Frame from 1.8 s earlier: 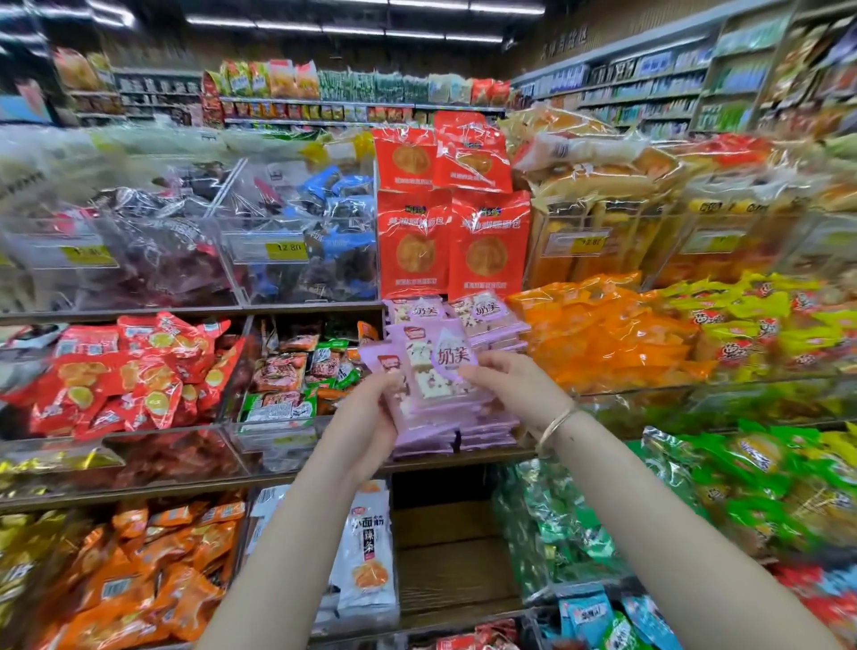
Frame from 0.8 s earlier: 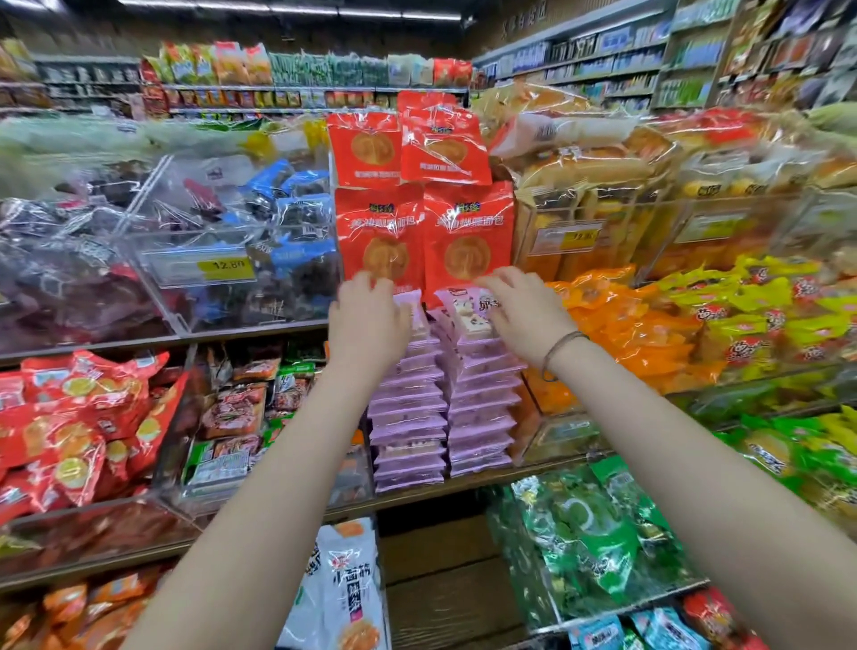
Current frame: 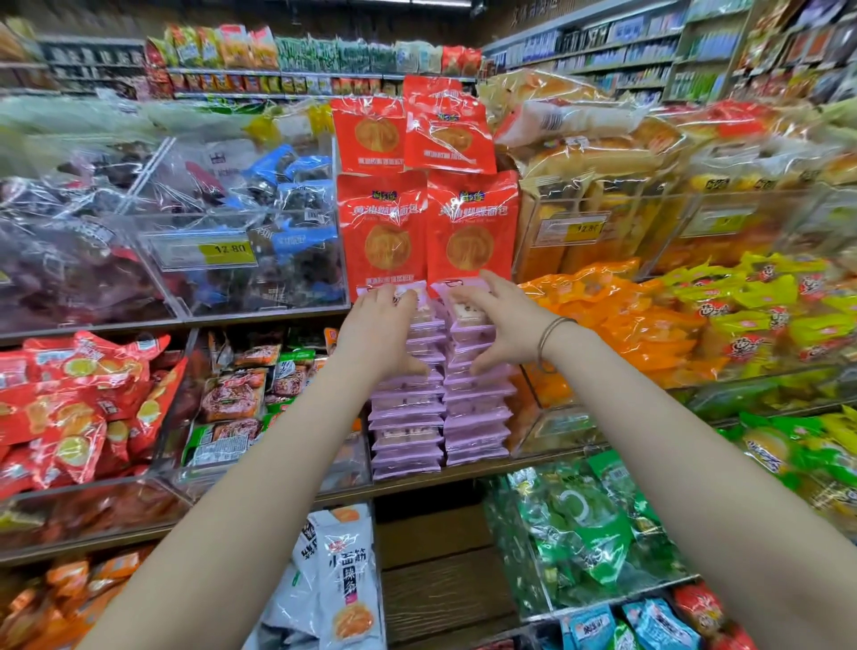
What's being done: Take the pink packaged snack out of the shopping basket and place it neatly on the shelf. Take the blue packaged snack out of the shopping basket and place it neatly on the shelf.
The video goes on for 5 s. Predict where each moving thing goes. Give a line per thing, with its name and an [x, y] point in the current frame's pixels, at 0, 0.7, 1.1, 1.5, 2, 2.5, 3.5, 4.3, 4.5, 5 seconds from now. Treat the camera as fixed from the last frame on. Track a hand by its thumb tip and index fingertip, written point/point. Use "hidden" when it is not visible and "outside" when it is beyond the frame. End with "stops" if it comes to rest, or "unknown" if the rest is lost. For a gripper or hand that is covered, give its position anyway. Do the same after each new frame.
left hand: [429, 367]/[410, 295] [428, 359]/[410, 288] [442, 345]/[418, 276] outside/[453, 641] outside outside outside outside outside outside
right hand: [466, 370]/[449, 283] [466, 337]/[448, 281] [471, 357]/[461, 279] [541, 626]/[524, 565] outside outside outside outside outside outside

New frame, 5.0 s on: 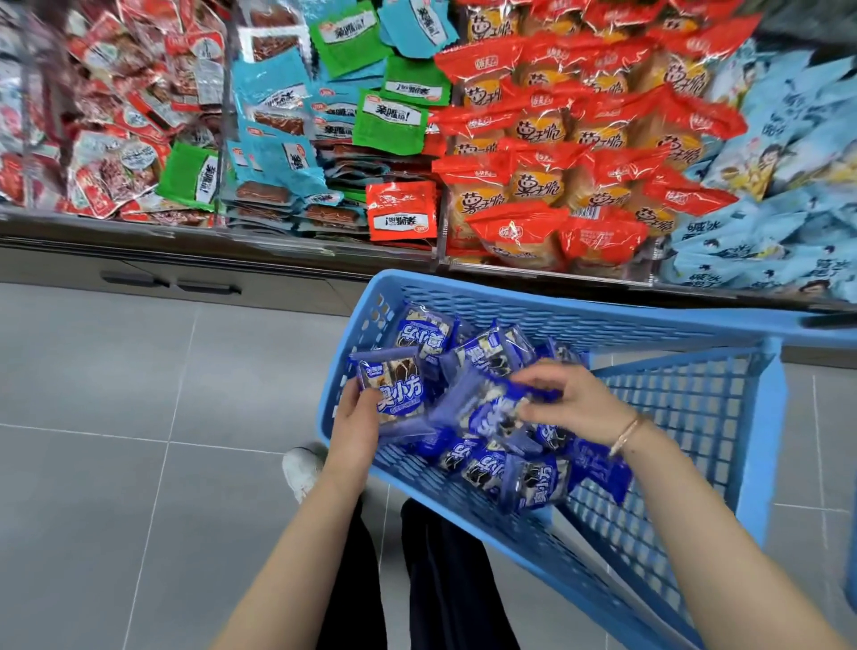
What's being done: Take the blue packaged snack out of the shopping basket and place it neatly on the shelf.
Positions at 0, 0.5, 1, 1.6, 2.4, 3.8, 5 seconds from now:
blue snack packet: [482, 406] [451, 433] [421, 431] [423, 376] hidden hidden hidden
blue snack packet: [534, 482] [534, 482] [526, 484] [443, 427] [376, 436] outside outside
blue snack packet: hidden hidden hidden hidden [496, 459] [123, 181] outside
left hand: [376, 395]/[390, 386] [470, 431]/[468, 401] [416, 387]/[404, 407] [414, 379]/[422, 395] [389, 440]/[386, 415] outside outside
right hand: [510, 410]/[502, 387] [440, 394]/[446, 356] [541, 483]/[535, 456] [447, 419]/[470, 403] [498, 471]/[515, 442] [128, 195]/[92, 200] outside

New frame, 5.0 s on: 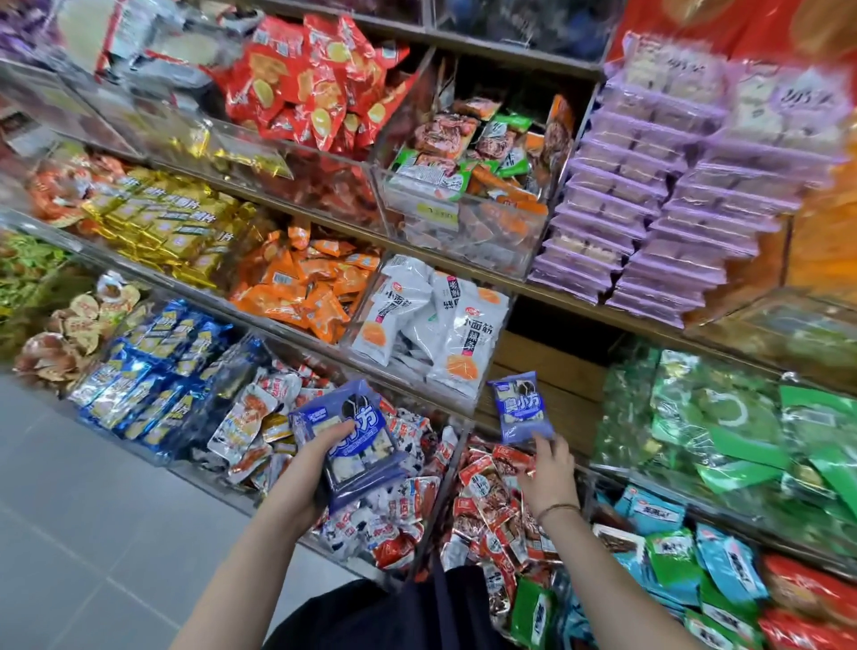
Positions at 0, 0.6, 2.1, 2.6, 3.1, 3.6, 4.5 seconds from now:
blue snack packet: hidden hidden [390, 449] [384, 451] [381, 452] [381, 453] [510, 455]
blue snack packet: [351, 441] [345, 424] [546, 439] [562, 422] [573, 397] [579, 370] [580, 371]
blue snack packet: [521, 407] [526, 344] [524, 352] stops
left hand: [364, 420]/[365, 418] [351, 410]/[360, 414] [402, 441]/[399, 441] [398, 440]/[394, 438] [396, 440]/[393, 442] [359, 442]/[374, 438] [408, 452]/[399, 445]
right hand: [519, 473]/[533, 433] [499, 385]/[513, 351] [544, 453]/[552, 463] [557, 468]/[573, 472] [531, 439]/[551, 406] [542, 397]/[560, 371] [522, 455]/[523, 448]

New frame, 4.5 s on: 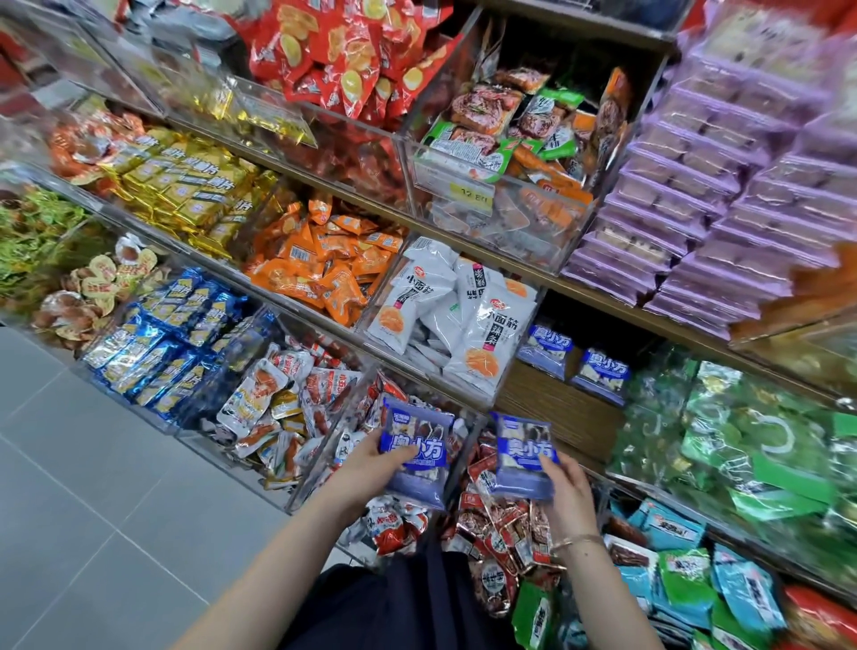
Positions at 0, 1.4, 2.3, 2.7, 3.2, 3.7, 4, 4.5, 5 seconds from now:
blue snack packet: [415, 449] [526, 396] [526, 396] [526, 396] [526, 396] [526, 396] [526, 396] [526, 396] hidden
blue snack packet: [524, 456] [514, 475] [580, 428] [588, 420] [587, 426] [587, 426] [587, 426] [587, 426] hidden
left hand: [418, 446]/[409, 437] [443, 428]/[441, 386] [435, 436]/[443, 373] [435, 437]/[441, 374] [396, 592]/[389, 589] outside outside outside outside
right hand: [537, 458]/[538, 451] [533, 486]/[536, 480] [538, 467]/[560, 437] [549, 461]/[570, 426] [560, 599]/[553, 591] outside outside outside outside

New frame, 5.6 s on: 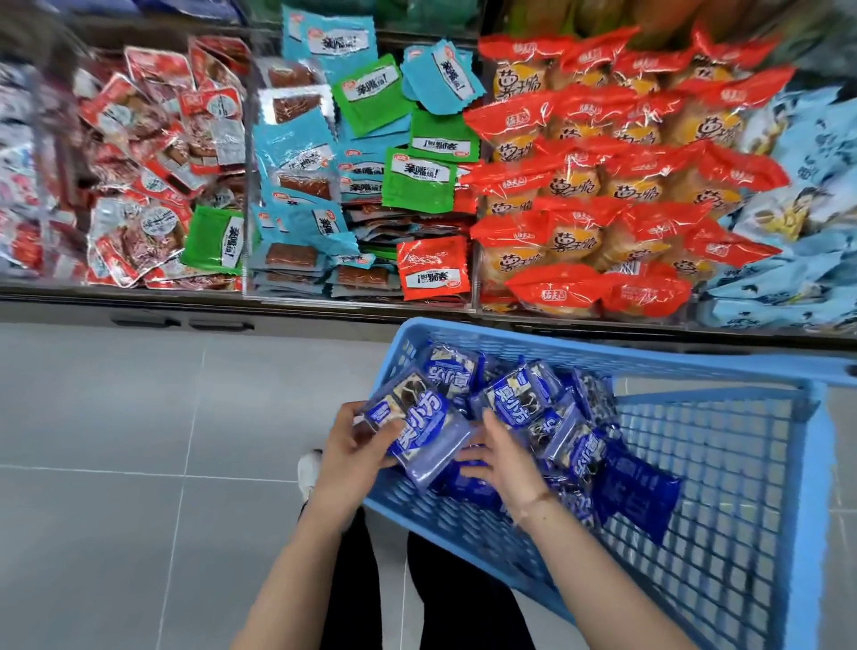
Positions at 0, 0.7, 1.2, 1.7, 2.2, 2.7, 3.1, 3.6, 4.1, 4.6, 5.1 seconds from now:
blue snack packet: [418, 423] [347, 443] hidden hidden hidden hidden hidden hidden hidden hidden hidden
blue snack packet: [432, 440] [434, 428] [398, 427] [379, 421] hidden hidden hidden hidden hidden hidden hidden
blue snack packet: [520, 395] [520, 395] [520, 395] [475, 414] [431, 448] [354, 452] [373, 443] hidden hidden hidden hidden
blue snack packet: hidden hidden hidden hidden hidden [509, 400] [452, 427] [365, 442] [330, 448] [273, 487] outside
blue snack packet: [451, 369] [451, 369] [451, 369] [451, 369] [451, 369] [451, 369] [451, 369] [451, 369] [444, 374] [468, 406] [329, 369]
left hand: [395, 422]/[384, 412] [336, 429]/[341, 415] [413, 418]/[407, 402] [329, 373]/[385, 388] [440, 461]/[433, 413] [357, 453]/[362, 434] [366, 439]/[376, 417] [377, 451]/[358, 406] [332, 447]/[323, 420] [287, 488]/[256, 441] outside
right hand: [476, 414]/[456, 430] [438, 464]/[447, 449] [425, 503]/[400, 452] [484, 438]/[494, 403] [434, 414]/[446, 384] [490, 396]/[494, 414] [443, 442]/[433, 459] [400, 398]/[398, 430] [429, 382]/[422, 383] [481, 432]/[486, 428] [326, 417]/[346, 383]

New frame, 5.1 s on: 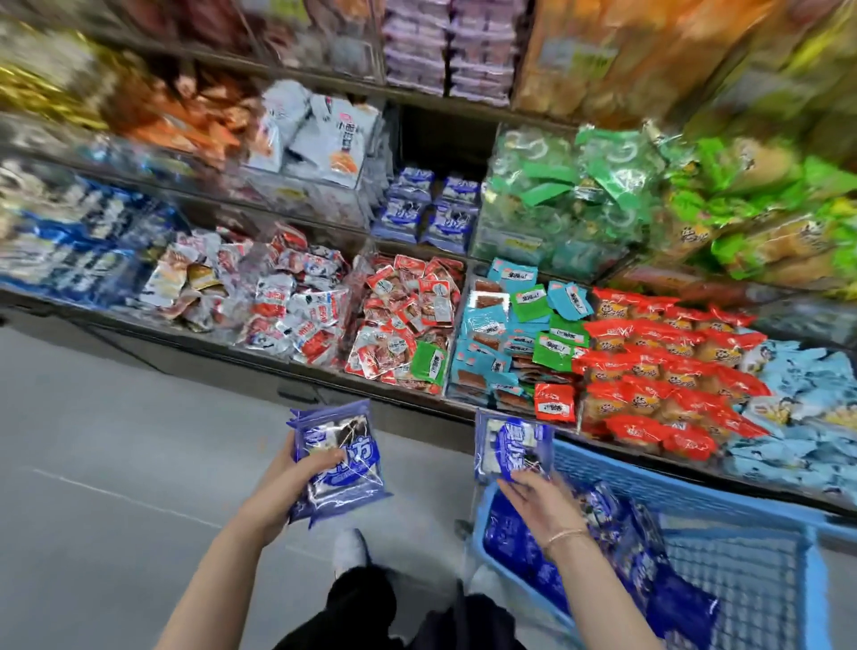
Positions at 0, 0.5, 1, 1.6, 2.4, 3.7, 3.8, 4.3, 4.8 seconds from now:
blue snack packet: hidden hidden hidden hidden hidden [287, 222] [287, 227] [288, 233] [324, 232]
blue snack packet: [337, 462] [251, 386] [293, 274] [271, 205] [268, 195] [436, 159] [443, 162] stops
blue snack packet: [513, 449] [432, 384] [428, 274] [413, 205] [417, 174] [408, 162] stops
left hand: [348, 466]/[338, 431] [267, 389]/[265, 368] [295, 269]/[294, 280] [271, 201]/[281, 215] [264, 182]/[272, 216] [294, 216]/[293, 220] [290, 227]/[289, 224] [292, 231]/[291, 230] [329, 209]/[318, 224]
right hand: [508, 477]/[519, 459] [446, 376]/[449, 372] [437, 294]/[445, 289] [420, 213]/[424, 212] [411, 178]/[438, 168] [451, 185]/[445, 184] [456, 183]/[453, 184] [442, 204]/[463, 204] [337, 235]/[342, 241]

